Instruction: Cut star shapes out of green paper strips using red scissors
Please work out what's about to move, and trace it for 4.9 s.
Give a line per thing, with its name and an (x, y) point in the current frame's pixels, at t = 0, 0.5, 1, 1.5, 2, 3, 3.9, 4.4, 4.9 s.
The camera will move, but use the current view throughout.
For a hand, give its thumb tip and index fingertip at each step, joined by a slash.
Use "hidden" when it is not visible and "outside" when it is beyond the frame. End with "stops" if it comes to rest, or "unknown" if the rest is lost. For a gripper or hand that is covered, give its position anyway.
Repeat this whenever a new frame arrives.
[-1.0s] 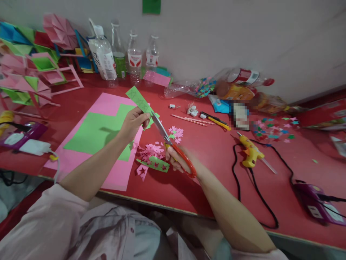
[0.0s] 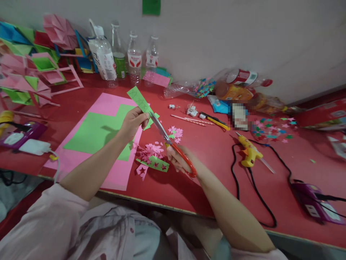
green paper strip: (142, 103) (141, 103) (141, 104) (140, 113) (139, 110) (141, 114) (141, 113) (141, 112) (142, 103)
left hand: (149, 115)/(146, 118) (149, 115)/(146, 119) (149, 115)/(146, 120) (151, 116)/(149, 126) (150, 117)/(143, 128) (152, 117)/(150, 126) (151, 116)/(149, 126) (151, 117)/(148, 126) (149, 113)/(143, 120)

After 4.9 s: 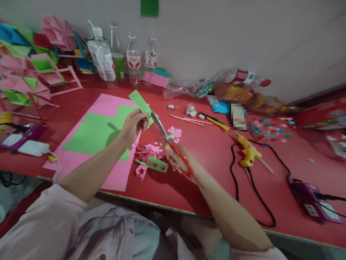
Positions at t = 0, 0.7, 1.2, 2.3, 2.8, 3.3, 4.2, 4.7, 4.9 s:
green paper strip: (141, 104) (152, 100) (154, 101) stops

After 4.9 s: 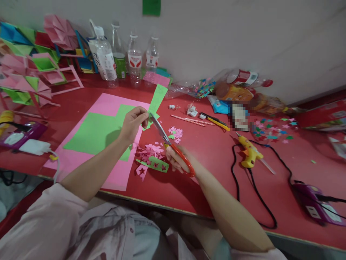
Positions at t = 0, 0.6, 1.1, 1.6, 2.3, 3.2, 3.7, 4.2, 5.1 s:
green paper strip: (157, 101) (152, 101) (150, 100) (149, 100) (159, 103) (161, 114) (163, 118) (163, 119) (164, 121)

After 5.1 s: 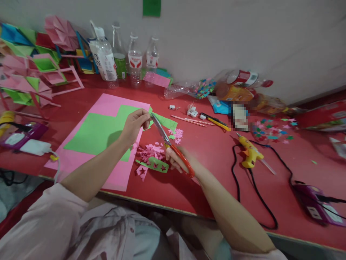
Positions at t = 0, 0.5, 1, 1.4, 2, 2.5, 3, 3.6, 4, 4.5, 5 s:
green paper strip: (164, 121) (164, 122) (164, 122) (163, 122) (166, 112) (164, 107) (164, 106) (163, 106) (165, 107) (163, 119) (165, 110)

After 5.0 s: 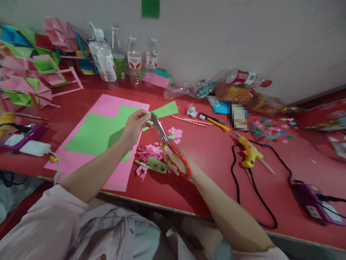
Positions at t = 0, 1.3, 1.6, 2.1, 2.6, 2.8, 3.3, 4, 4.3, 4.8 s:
red-handled scissors: (168, 144) (178, 139) (178, 139) (176, 140) (180, 137) (182, 136) (173, 142) (171, 145) stops
green paper strip: (164, 110) (157, 135) stops
small green paper star: hidden hidden hidden hidden (170, 142) (169, 144) (155, 118) (152, 117) stops
left hand: (151, 115)/(147, 118) (150, 132)/(147, 137) (149, 131)/(147, 133) (164, 150)/(161, 152) (168, 146)/(165, 148) (168, 148)/(165, 149) (155, 120)/(152, 122) (152, 118)/(150, 121) stops
right hand: (164, 145)/(167, 160) (171, 138)/(173, 151) (171, 138)/(173, 151) (166, 148)/(170, 151) (170, 144)/(172, 149) (170, 144)/(173, 149) (163, 148)/(171, 153) (162, 150)/(174, 156) (162, 149)/(174, 156) (161, 147)/(168, 154)

